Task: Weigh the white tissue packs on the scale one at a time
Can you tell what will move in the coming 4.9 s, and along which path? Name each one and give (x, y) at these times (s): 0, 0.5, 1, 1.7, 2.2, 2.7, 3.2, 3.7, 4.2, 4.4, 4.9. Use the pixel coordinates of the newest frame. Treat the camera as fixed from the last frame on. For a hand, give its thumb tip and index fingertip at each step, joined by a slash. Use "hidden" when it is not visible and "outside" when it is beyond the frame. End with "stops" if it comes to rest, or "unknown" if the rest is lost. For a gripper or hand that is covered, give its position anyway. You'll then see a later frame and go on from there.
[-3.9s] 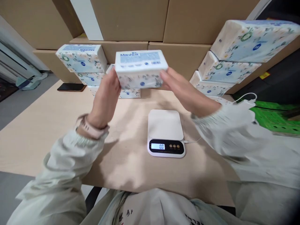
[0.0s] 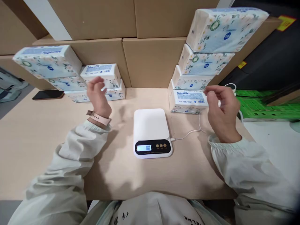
white Manhua tissue pack: (102, 75) (112, 81) (123, 89) (154, 117) (154, 117) (154, 117) (154, 117) (154, 117) (154, 117) (152, 116) (198, 89)
right hand: (206, 92)/(201, 89) (139, 80)/(135, 84) (138, 88)/(130, 88) (190, 137)/(192, 121) (190, 137)/(188, 122) (190, 135)/(187, 121) (189, 136)/(186, 122) (188, 136)/(185, 122) (180, 128)/(176, 116) (171, 123)/(165, 110) (209, 94)/(211, 87)

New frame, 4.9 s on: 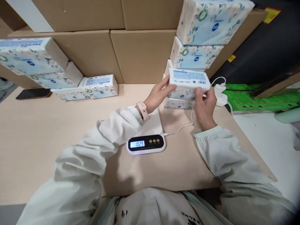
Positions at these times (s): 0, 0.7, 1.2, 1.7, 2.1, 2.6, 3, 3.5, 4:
white Manhua tissue pack: (188, 84) (171, 87) stops
white Manhua tissue pack: (100, 87) (102, 91) (98, 97) (144, 113) stops
left hand: (174, 85)/(178, 76) (109, 84)/(107, 83) (78, 95)/(95, 95) unknown
right hand: (199, 88)/(201, 82) (131, 101)/(129, 99) (103, 87)/(104, 91) (163, 125)/(158, 108) (182, 124)/(178, 112) (183, 125)/(176, 116) (177, 124)/(173, 120) (176, 125)/(173, 121) (175, 125)/(172, 121)

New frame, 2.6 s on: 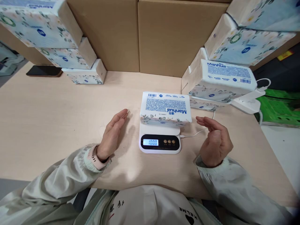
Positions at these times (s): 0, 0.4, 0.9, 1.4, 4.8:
white Manhua tissue pack: (39, 24) (39, 24) (39, 24) (39, 24) (157, 97)
left hand: (124, 118)/(127, 110) (125, 118)/(128, 110) (125, 118)/(127, 111) (126, 118)/(127, 111) (129, 110)/(133, 88)
right hand: (212, 130)/(205, 118) (204, 128)/(200, 123) (201, 128)/(198, 124) (200, 128)/(197, 123) (190, 126)/(188, 101)

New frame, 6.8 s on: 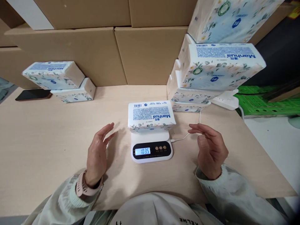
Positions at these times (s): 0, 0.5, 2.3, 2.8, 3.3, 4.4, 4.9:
white Manhua tissue pack: (53, 75) (53, 75) (53, 75) (70, 76) (88, 77) (154, 117) (154, 117)
left hand: (99, 135)/(110, 126) (99, 135)/(110, 126) (9, 55)/outside unknown
right hand: (197, 136)/(198, 125) (197, 136)/(199, 125) (206, 141)/(186, 132) unknown

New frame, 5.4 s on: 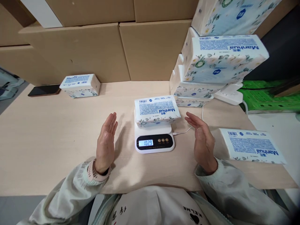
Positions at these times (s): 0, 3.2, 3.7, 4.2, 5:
white Manhua tissue pack: (81, 86) (141, 98) (156, 112) stops
right hand: (196, 128)/(190, 115) (158, 100)/(160, 77) (181, 121)/(184, 103) (189, 123)/(192, 107) (184, 123)/(183, 110)

